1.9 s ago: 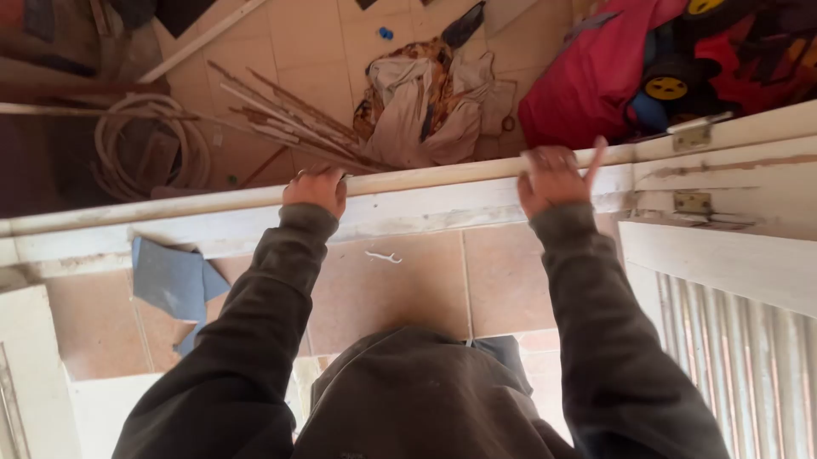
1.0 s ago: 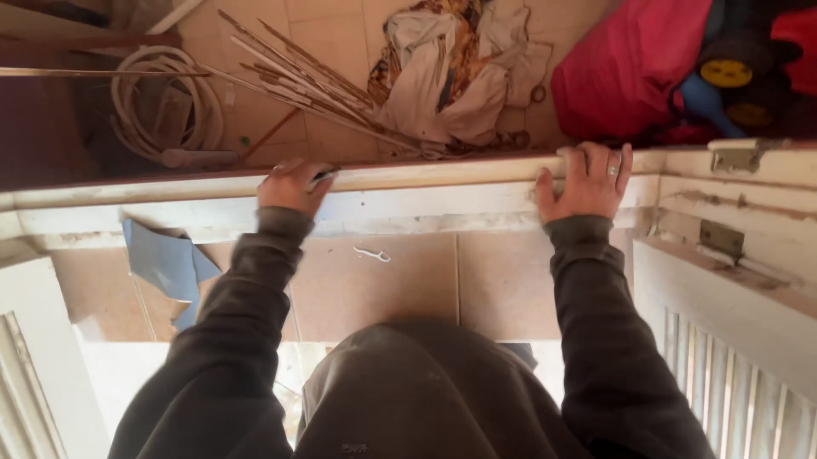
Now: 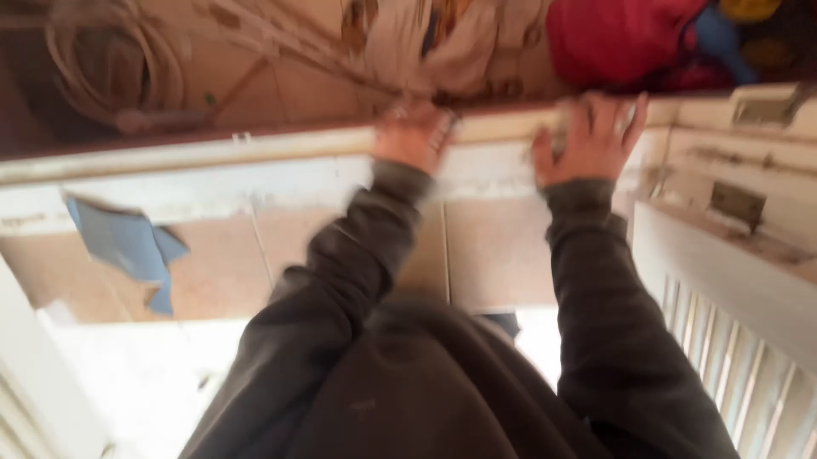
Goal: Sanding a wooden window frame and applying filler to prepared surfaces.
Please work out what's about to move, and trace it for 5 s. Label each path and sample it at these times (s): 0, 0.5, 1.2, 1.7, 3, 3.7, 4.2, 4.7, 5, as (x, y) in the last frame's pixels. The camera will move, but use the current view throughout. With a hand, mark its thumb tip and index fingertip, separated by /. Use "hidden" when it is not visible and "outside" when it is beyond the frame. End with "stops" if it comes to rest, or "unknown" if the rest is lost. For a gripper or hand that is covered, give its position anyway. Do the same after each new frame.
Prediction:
small folded dark sandpaper: (442, 128) hidden hidden hidden (490, 111) hidden hidden hidden (643, 80)
left hand: (366, 140)/(365, 127) (420, 125)/(428, 104) (430, 127)/(432, 117) (412, 119)/(417, 100) (481, 120)/(492, 97) (530, 106)/(536, 97) (615, 108)/(622, 96) (618, 81)/(640, 68) (634, 92)/(650, 83)
right hand: (543, 131)/(562, 115) (545, 132)/(563, 115) (565, 138)/(576, 125) (576, 131)/(583, 120) (562, 127)/(574, 100) (577, 142)/(624, 92) (558, 181)/(623, 135) (543, 182)/(628, 139) (562, 197)/(645, 139)

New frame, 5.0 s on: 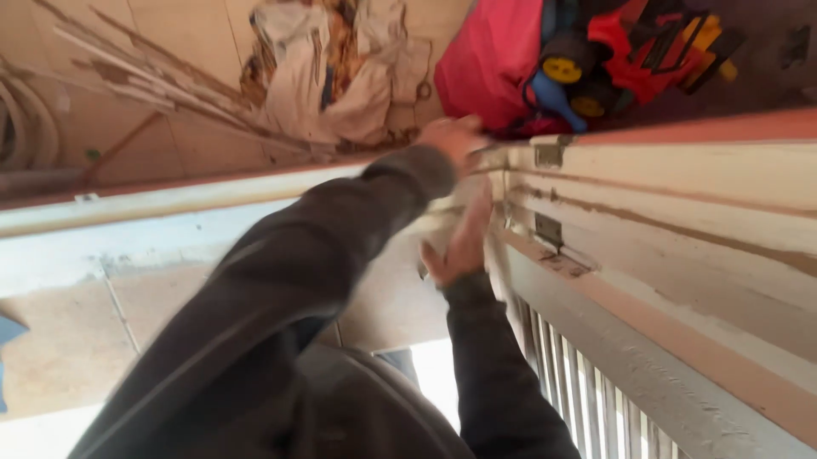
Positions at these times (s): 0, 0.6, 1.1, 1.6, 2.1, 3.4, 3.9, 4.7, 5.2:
small folded dark sandpaper: (483, 148) (309, 173) (242, 190) (274, 196) (255, 201) (231, 198) (219, 193) (369, 166) (341, 165)
left hand: (478, 157)/(489, 150) (309, 186)/(332, 173) (231, 206)/(248, 190) (270, 203)/(281, 189) (257, 222)/(259, 205) (234, 211)/(248, 166) (213, 205)/(233, 161) (375, 177)/(395, 144) (339, 179)/(355, 153)
right hand: (422, 247)/(481, 195) (416, 285)/(455, 242) (408, 283)/(440, 244) (397, 283)/(433, 246) (396, 274)/(431, 239) (401, 270)/(436, 233) (401, 271)/(439, 233) stops

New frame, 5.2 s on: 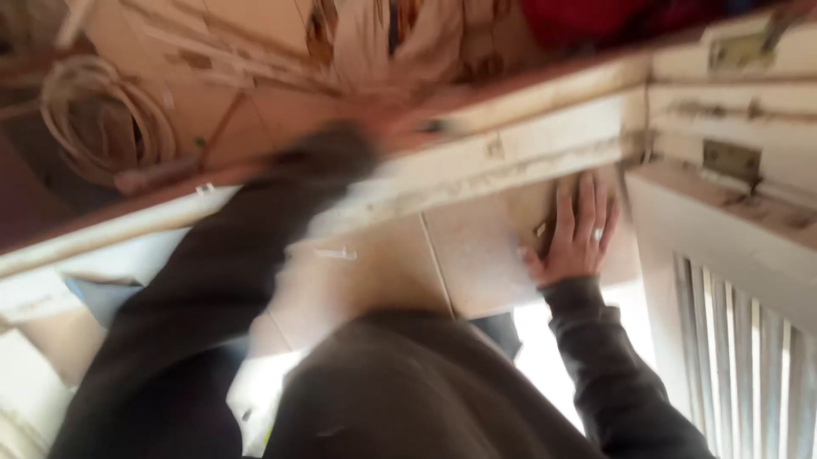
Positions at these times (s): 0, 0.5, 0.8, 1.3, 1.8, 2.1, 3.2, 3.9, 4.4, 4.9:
small folded dark sandpaper: (434, 128) (406, 135) (549, 22) (590, 69) (608, 61) (610, 62) (621, 61) (601, 67) (618, 33) (610, 62)
left hand: (434, 145)/(447, 111) (415, 145)/(420, 92) (543, 59)/(538, 48) (587, 77)/(565, 60) (601, 65)/(566, 63) (604, 75)/(566, 75) (616, 72)/(584, 68) (610, 75)/(579, 72) (622, 66)/(591, 62) (609, 70)/(567, 64)
right hand: (521, 244)/(566, 185) (525, 242)/(574, 181) (518, 235)/(566, 177) (513, 235)/(564, 175) (515, 236)/(565, 177) (516, 235)/(566, 176) (518, 234)/(568, 173) (520, 232)/(571, 176) stops

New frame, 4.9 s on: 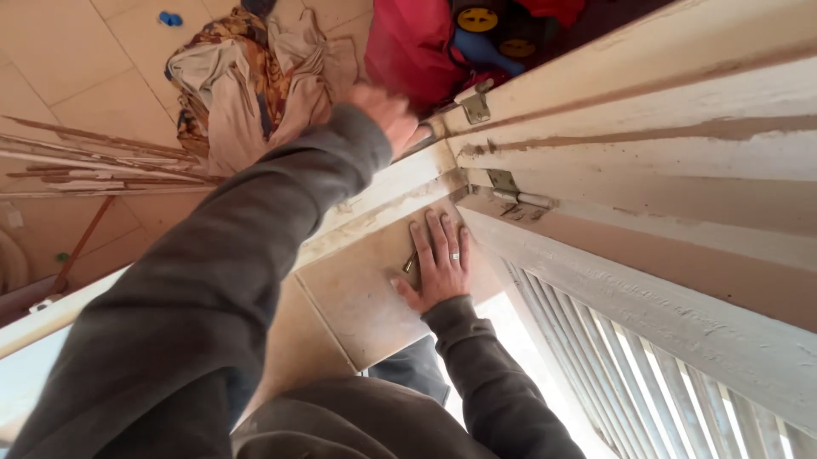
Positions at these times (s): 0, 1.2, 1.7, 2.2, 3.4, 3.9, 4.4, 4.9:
small folded dark sandpaper: (425, 131) (431, 118) (388, 139) (427, 126) (417, 128) (439, 113) (380, 138) (439, 109)
left hand: (425, 138)/(394, 135) (434, 131)/(413, 100) (408, 135)/(389, 108) (426, 137)/(403, 109) (421, 133)/(393, 111) (443, 119)/(410, 98) (400, 128)/(378, 87) (449, 112)/(422, 93)
right hand: (391, 277)/(418, 223) (393, 279)/(417, 218) (392, 276)/(419, 216) (395, 273)/(427, 215) (393, 277)/(423, 216) (394, 274)/(424, 214) (396, 266)/(427, 205) (395, 264)/(426, 204)

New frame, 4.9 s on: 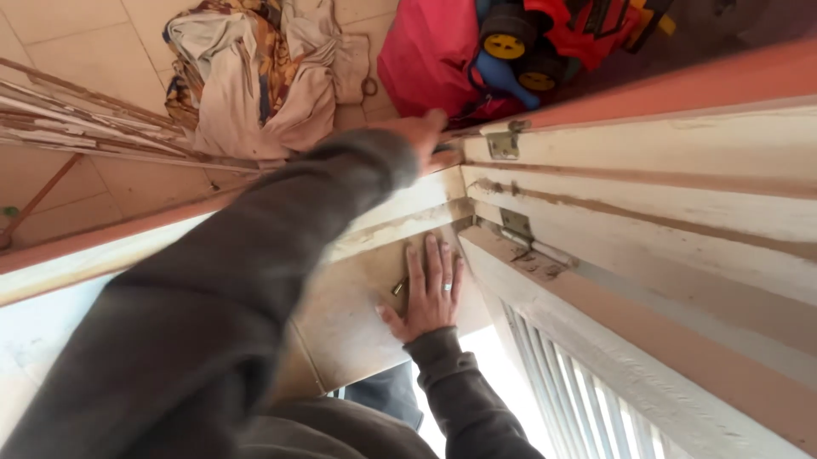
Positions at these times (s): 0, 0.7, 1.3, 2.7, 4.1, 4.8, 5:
small folded dark sandpaper: (444, 149) (339, 179) (424, 138) (270, 189) hidden (103, 267) (304, 196)
left hand: (453, 155)/(429, 130) (369, 185)/(354, 143) (433, 153)/(419, 126) (283, 202)/(284, 156) (239, 219)/(246, 190) (134, 278)/(149, 222) (312, 210)/(324, 159)

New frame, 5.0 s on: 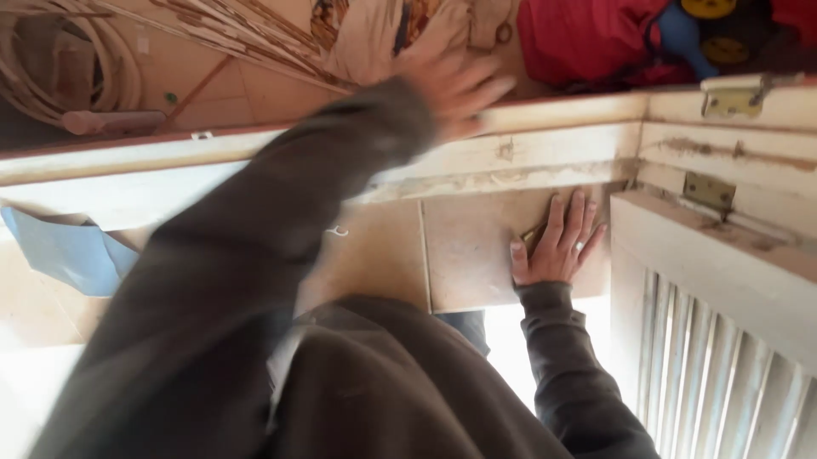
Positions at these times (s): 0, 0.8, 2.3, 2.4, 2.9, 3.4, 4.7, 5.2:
small folded dark sandpaper: (472, 121) (369, 140) (302, 148) (386, 145) (398, 139) (299, 158) (211, 194) (215, 198)
left hand: (476, 137)/(505, 85) (388, 146)/(420, 78) (301, 149)/(324, 116) (389, 143)/(407, 114) (397, 142)/(418, 109) (296, 168)/(295, 117) (185, 323)/(163, 320) (178, 329)/(162, 323)
right hand: (516, 239)/(560, 197) (515, 248)/(558, 204) (519, 239)/(559, 199) (516, 240)/(556, 200) (511, 235)/(550, 198) (367, 186)/(354, 152) (228, 188)/(164, 188) (230, 197)/(172, 186)

